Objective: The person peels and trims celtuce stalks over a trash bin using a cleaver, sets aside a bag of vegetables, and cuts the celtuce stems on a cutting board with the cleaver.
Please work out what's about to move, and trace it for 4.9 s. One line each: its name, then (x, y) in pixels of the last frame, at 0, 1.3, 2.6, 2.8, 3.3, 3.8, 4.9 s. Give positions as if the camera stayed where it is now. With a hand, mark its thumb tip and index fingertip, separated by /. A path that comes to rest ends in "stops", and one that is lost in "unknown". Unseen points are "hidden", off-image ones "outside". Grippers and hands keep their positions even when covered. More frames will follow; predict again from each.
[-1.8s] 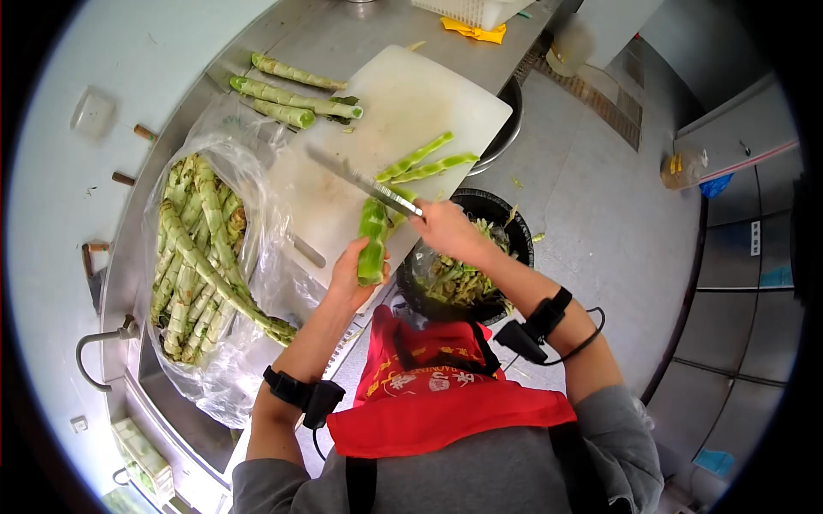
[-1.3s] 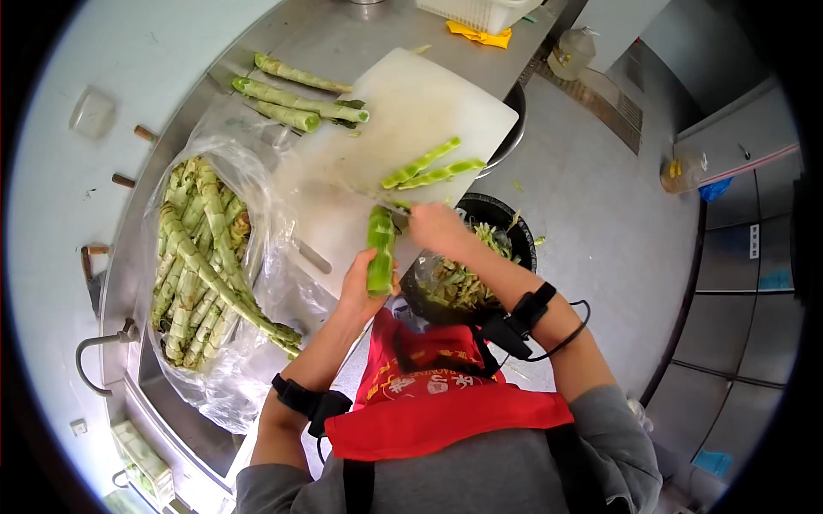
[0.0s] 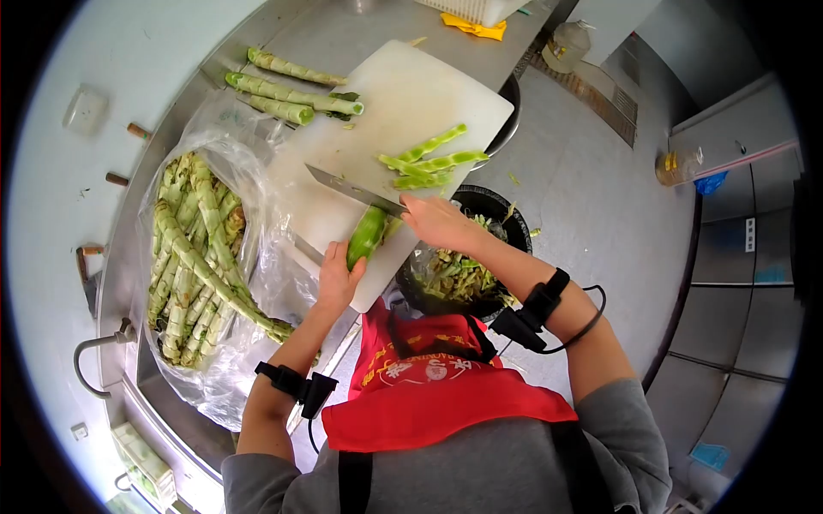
steel cleaver with wooden handle: (368, 195) (390, 288) (386, 245) (377, 257) (379, 222) (385, 223) (390, 166)
partly peeled green celtuce stalk: (366, 235) (386, 234) (394, 228) (390, 224) (394, 243) (395, 246) (376, 237)
left hand: (363, 262)/(349, 242) (366, 221)/(388, 236) (378, 217)/(395, 206) (375, 220)/(393, 210) (369, 217)/(390, 212) (371, 217)/(392, 209) (363, 215)/(383, 218)
right hand: (407, 214)/(409, 204) (459, 293)/(438, 270) (448, 258)/(433, 234) (455, 266)/(433, 243) (445, 250)/(432, 228) (440, 243)/(427, 223) (437, 211)/(430, 199)

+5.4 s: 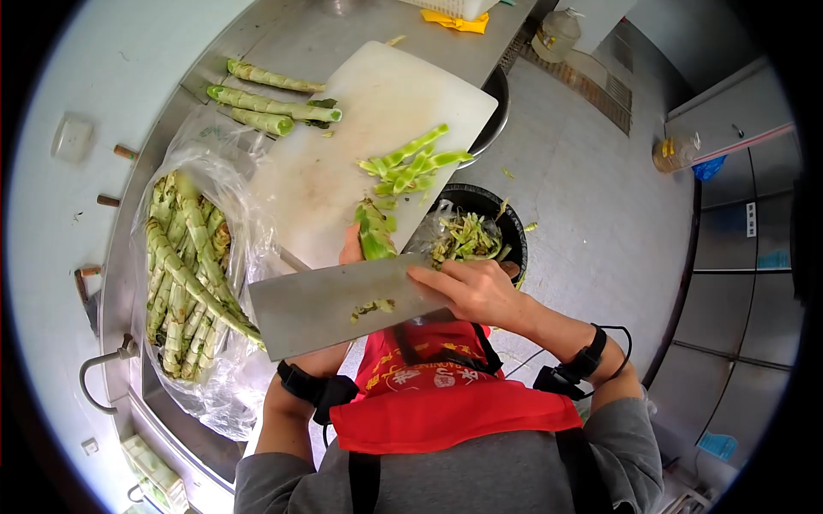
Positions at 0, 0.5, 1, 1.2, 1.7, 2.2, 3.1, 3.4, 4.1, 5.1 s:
steel cleaver with wooden handle: (363, 301) (366, 251) (360, 256) (361, 263) (364, 250) (372, 221) (358, 237) (351, 228) (369, 183) (356, 232)
partly peeled green celtuce stalk: (375, 239) (375, 229) (376, 225) (378, 226) (382, 226) (377, 250) (379, 263) (375, 257) (366, 247) (380, 268)
left hand: (374, 238)/(369, 226) (357, 221)/(373, 213) (359, 217)/(377, 208) (366, 216)/(386, 207) (358, 220)/(376, 209) (352, 226)/(369, 220) (352, 231)/(367, 221) (348, 230)/(367, 224) (352, 229)/(373, 231) (367, 240)/(372, 237)
right hand: (446, 291)/(416, 269) (429, 263)/(411, 242) (436, 268)/(411, 244) (438, 275)/(413, 250) (434, 261)/(415, 238) (432, 246)/(417, 224) (421, 251)/(403, 231) (414, 240)/(399, 224) (417, 220)/(410, 209) (416, 243)/(399, 223)

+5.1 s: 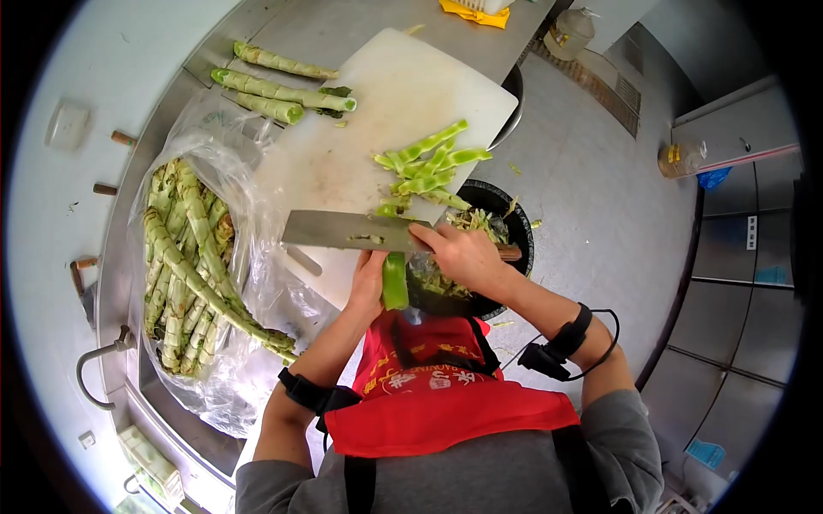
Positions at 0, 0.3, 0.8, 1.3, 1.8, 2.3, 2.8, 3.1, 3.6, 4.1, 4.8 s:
steel cleaver with wooden handle: (373, 233) (385, 212) (381, 324) (388, 299) (404, 200) (382, 244) (379, 220) (378, 232) (375, 224) (369, 218) (368, 217)
partly peeled green celtuce stalk: (395, 270) (394, 266) (384, 242) (391, 235) (392, 244) (386, 224) (388, 244) stops
left hand: (383, 240)/(387, 237) (380, 242)/(391, 241) (362, 225)/(392, 235) (372, 221)/(399, 226) (371, 220)/(393, 213) (370, 214)/(393, 202) (364, 215)/(386, 207) (361, 223)/(385, 219) (365, 217)/(389, 214) (360, 220)/(386, 216) (358, 218)/(388, 217)
right hand: (436, 247)/(419, 225) (439, 233)/(427, 213) (464, 312)/(439, 293) (463, 292)/(443, 272) (456, 261)/(444, 242) (449, 255)/(427, 234) (436, 235)/(420, 216) (440, 240)/(423, 219) (439, 238)/(422, 220) (430, 234)/(416, 216) (424, 232)/(408, 213)

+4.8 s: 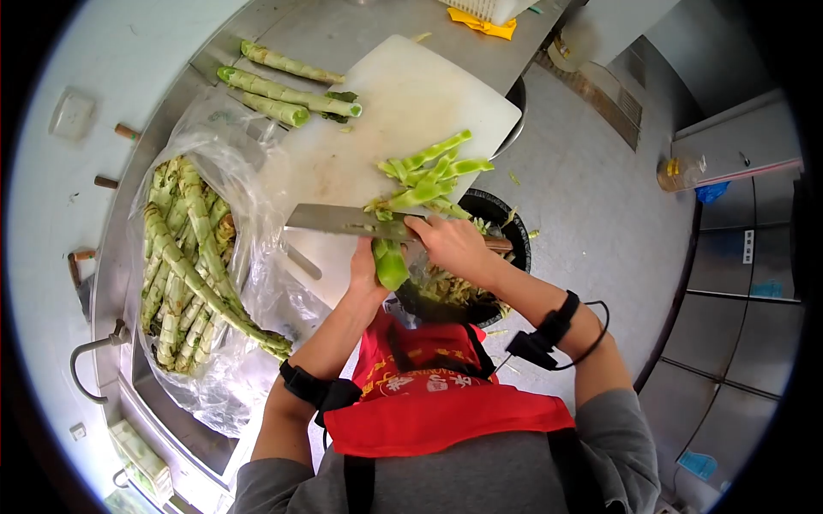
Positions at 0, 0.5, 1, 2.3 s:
steel cleaver with wooden handle: (370, 224) (375, 197) (367, 270) (383, 217)
partly peeled green celtuce stalk: (390, 257) (384, 255) (386, 229) (392, 261)
left hand: (360, 224)/(390, 224) (365, 237)/(388, 241) (374, 231)/(400, 224) (372, 233)/(398, 241)
right hand: (425, 241)/(410, 221) (426, 223)/(423, 214) (440, 279)/(414, 252) (435, 240)/(422, 219)

